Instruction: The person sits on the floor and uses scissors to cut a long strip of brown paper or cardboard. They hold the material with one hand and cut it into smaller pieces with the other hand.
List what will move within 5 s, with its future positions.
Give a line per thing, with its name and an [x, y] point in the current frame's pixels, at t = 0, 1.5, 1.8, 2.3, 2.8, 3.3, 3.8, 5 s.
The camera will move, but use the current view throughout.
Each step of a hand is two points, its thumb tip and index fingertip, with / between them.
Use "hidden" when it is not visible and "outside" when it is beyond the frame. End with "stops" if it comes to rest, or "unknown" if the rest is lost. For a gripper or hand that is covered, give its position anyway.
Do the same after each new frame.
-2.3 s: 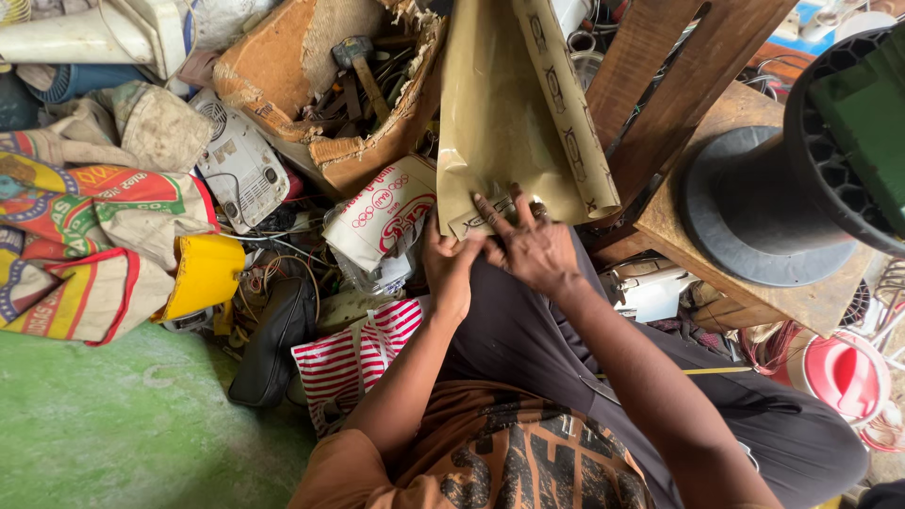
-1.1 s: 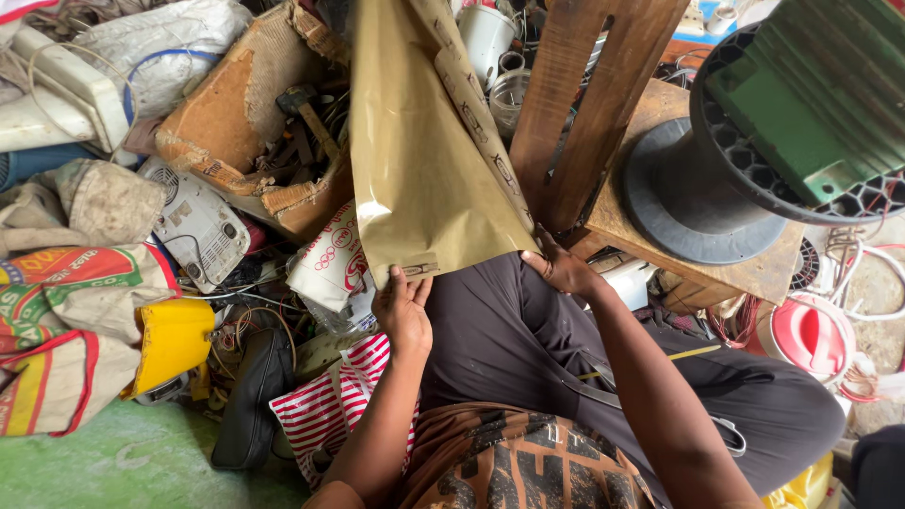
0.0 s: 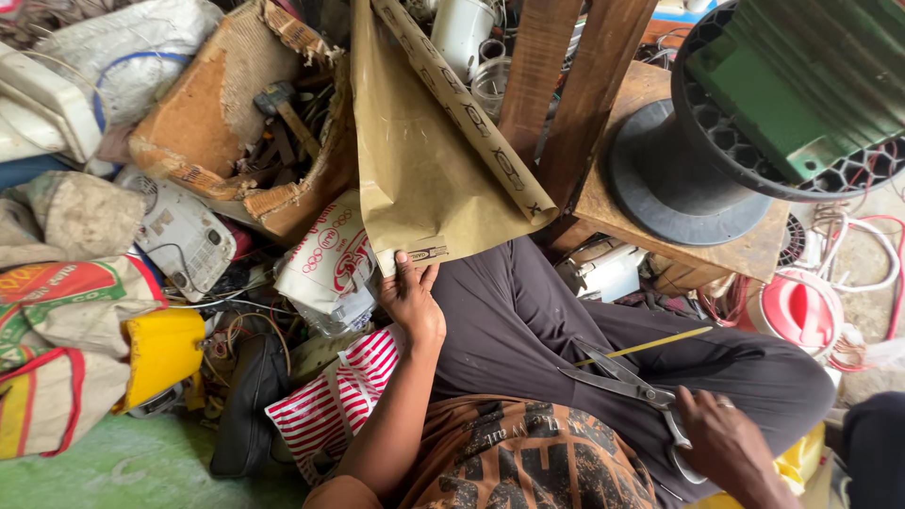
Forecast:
large metal scissors: [648, 396] [487, 297] [486, 293] [490, 289] [492, 289] [488, 288] [480, 280] [508, 303]
small rectangular brown paper strip: [421, 254] [442, 260] [443, 257] [439, 258] [439, 258] [439, 257] [440, 266] [482, 347]
left hand: [401, 255]/[406, 244] [420, 262]/[433, 256] [419, 260]/[434, 252] [421, 263]/[432, 251] [419, 262]/[429, 250] [418, 263]/[428, 249] [415, 264]/[426, 257] [453, 265]/[407, 221]
right hand: [690, 446]/[686, 408] [479, 326]/[489, 325] [485, 324]/[491, 323] [490, 322]/[495, 320] [489, 321]/[494, 320] [489, 321]/[494, 319] [485, 317]/[502, 301] [520, 338]/[528, 326]

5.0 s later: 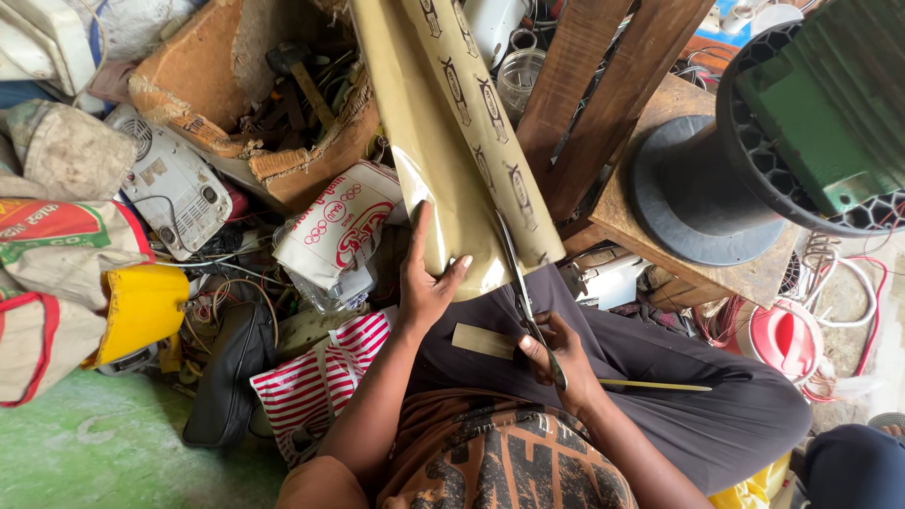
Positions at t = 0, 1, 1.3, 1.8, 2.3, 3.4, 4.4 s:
roll of brown printed paper: [455, 134] [469, 139] [464, 142] [472, 137] [470, 138] [474, 143] [483, 148]
large metal scissors: [523, 304] [521, 278] [522, 275] [526, 270] [531, 276] [541, 312] [531, 304]
left hand: [466, 258]/[426, 207] [475, 269]/[437, 215] [474, 268]/[435, 216] [483, 278]/[443, 225] [486, 280]/[445, 227] [488, 286]/[451, 229] [489, 290]/[456, 230]
right hand: [523, 339]/[530, 327] [515, 315]/[525, 303] [523, 321]/[532, 306] [525, 308]/[532, 303] [525, 311]/[538, 304] [526, 322]/[537, 310] [536, 343]/[539, 334]

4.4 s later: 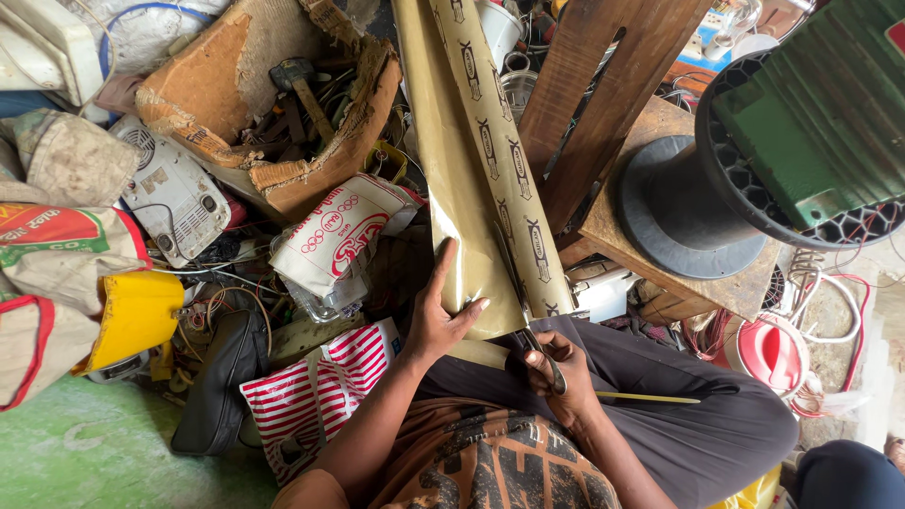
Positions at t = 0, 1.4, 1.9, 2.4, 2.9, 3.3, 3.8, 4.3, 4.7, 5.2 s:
roll of brown printed paper: [478, 163] [474, 171] [471, 171] [475, 168] [483, 179] [495, 178] [463, 128] [326, 112] [380, 208] [386, 238]
large metal scissors: [525, 314] [525, 305] [526, 307] [530, 301] [529, 291] [551, 327] [559, 350] [552, 348] [549, 354] [551, 368]
left hand: [483, 299]/[451, 241] [481, 312]/[442, 262] [481, 313]/[442, 263] [485, 317]/[445, 266] [458, 246]/[417, 199] [429, 173]/[426, 161] [467, 211]/[443, 183] [511, 120]/[458, 75] [501, 256]/[478, 247] [472, 240]/[476, 227]
right hand: [529, 353]/[532, 344] [522, 333]/[529, 336] [520, 334]/[529, 327] [519, 319]/[530, 307] [526, 320]/[535, 307] [546, 373]/[551, 342] [562, 403]/[562, 364] [551, 397]/[550, 356] [544, 379]/[546, 359] [547, 409]/[552, 383]

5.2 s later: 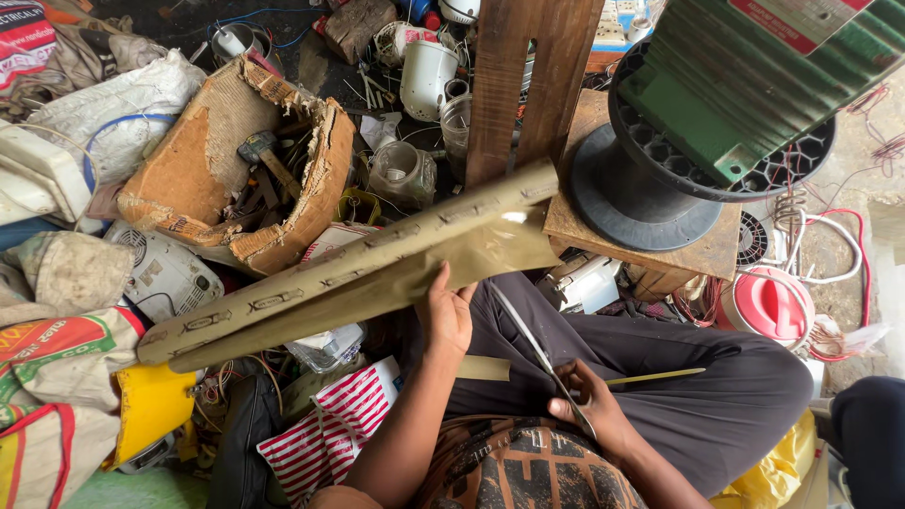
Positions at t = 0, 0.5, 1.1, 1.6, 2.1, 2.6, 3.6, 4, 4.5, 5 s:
roll of brown printed paper: [361, 276] [349, 256] [359, 304] [352, 302] [333, 283] [332, 296] [330, 298] [328, 303] [328, 303] [323, 310]
large metal scissors: [546, 365] [526, 356] [515, 312] [517, 317] [512, 316] [502, 320] [495, 319] stops
left hand: [442, 259]/[445, 246] [425, 250]/[418, 229] [479, 323]/[502, 335] [418, 248]/[392, 183] [418, 228]/[394, 170] [424, 220]/[401, 170] [431, 234]/[409, 187] [433, 232]/[410, 185] [435, 233]/[414, 188] [436, 240]/[419, 195]
right hand: [548, 406]/[553, 380] [528, 413]/[533, 368] [510, 343]/[519, 328] [510, 353]/[521, 328] [515, 353]/[520, 333] [508, 355]/[512, 338] [495, 356]/[503, 332] [488, 350]/[498, 334] [489, 349]/[500, 336] [488, 346]/[493, 333]

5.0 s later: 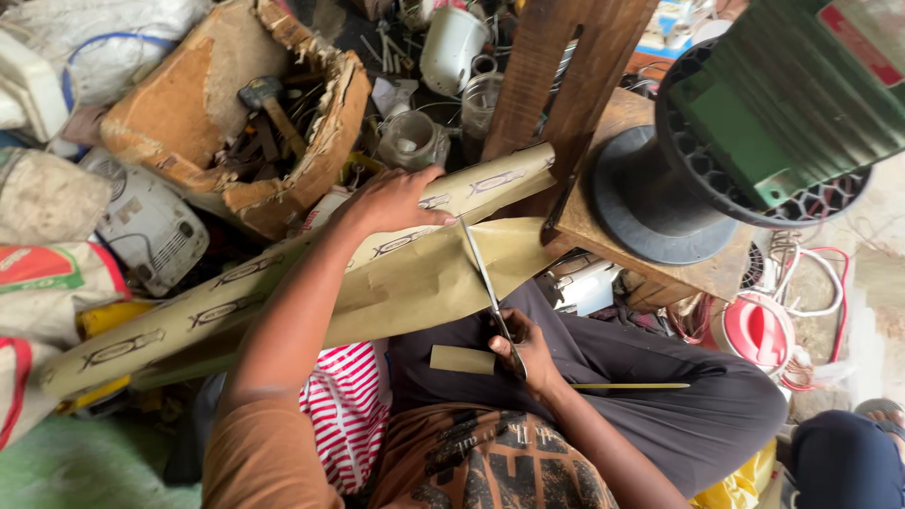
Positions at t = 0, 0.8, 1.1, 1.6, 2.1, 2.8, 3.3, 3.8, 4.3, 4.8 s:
roll of brown printed paper: [325, 280] [336, 284] [338, 283] [342, 288] [337, 277] [345, 285] [348, 290] [347, 280] [347, 286] [320, 246]
large metal scissors: [495, 307] [499, 304] [499, 307] [497, 304] [502, 312] [503, 312] [501, 307] [497, 312] [497, 313] [587, 374]
left hand: [452, 223]/[439, 174] [460, 232]/[445, 182] [461, 232]/[445, 188] [460, 241]/[446, 194] [450, 220]/[429, 176] [462, 234]/[445, 190] [467, 242]/[450, 196] [458, 220]/[450, 185] [461, 230]/[455, 199] [423, 210]/[425, 171]
right hand: [490, 338]/[494, 325] [498, 338]/[493, 324] [501, 346]/[494, 328] [497, 347]/[495, 327] [504, 359]/[502, 337] [502, 355]/[500, 333] [501, 351]/[496, 329] [494, 356]/[495, 330] [490, 358]/[494, 332] [623, 438]/[596, 373]

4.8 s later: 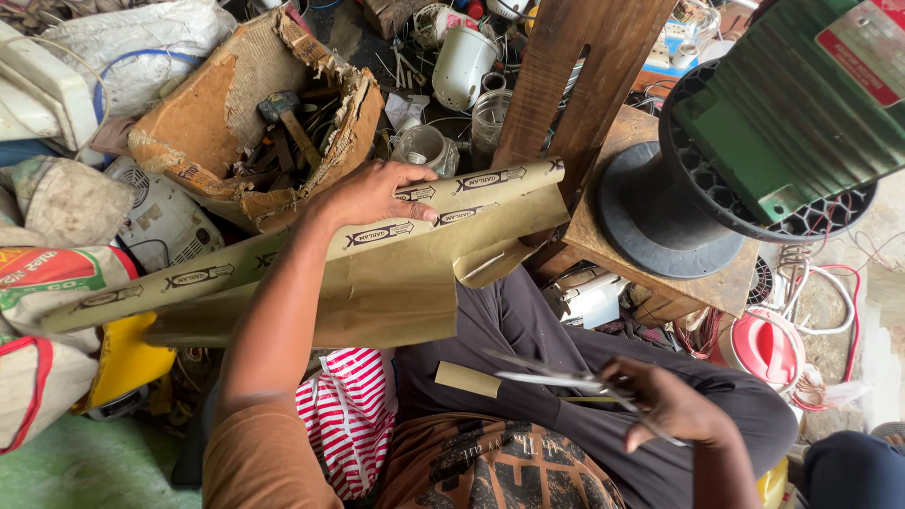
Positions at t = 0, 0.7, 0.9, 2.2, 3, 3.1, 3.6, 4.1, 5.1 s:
roll of brown printed paper: [332, 254] [351, 267] [349, 269] [327, 243] [322, 253] [311, 252] [326, 255] [311, 260] [363, 209]
large metal scissors: [591, 385] [566, 320] [550, 314] [525, 320] [529, 323] [529, 324] [510, 314] [517, 323] [580, 367]
curled piece of brown paper: [492, 262] [507, 326] [509, 323] [515, 335] [498, 335] [492, 339] [505, 332] [498, 331] [557, 346]
left hand: [433, 221]/[434, 184] [477, 271]/[488, 232] [478, 267]/[488, 230] [477, 273]/[492, 241] [469, 265]/[482, 233] [461, 259]/[474, 225] [473, 266]/[486, 232] [455, 253]/[464, 219] [445, 182]/[441, 134]
right hand: [627, 448]/[600, 385] [589, 376]/[575, 311] [574, 367]/[555, 299] [547, 352]/[529, 306] [548, 362]/[528, 318] [549, 366]/[527, 321] [536, 350]/[514, 313] [530, 365]/[518, 326] [576, 395]/[586, 360]

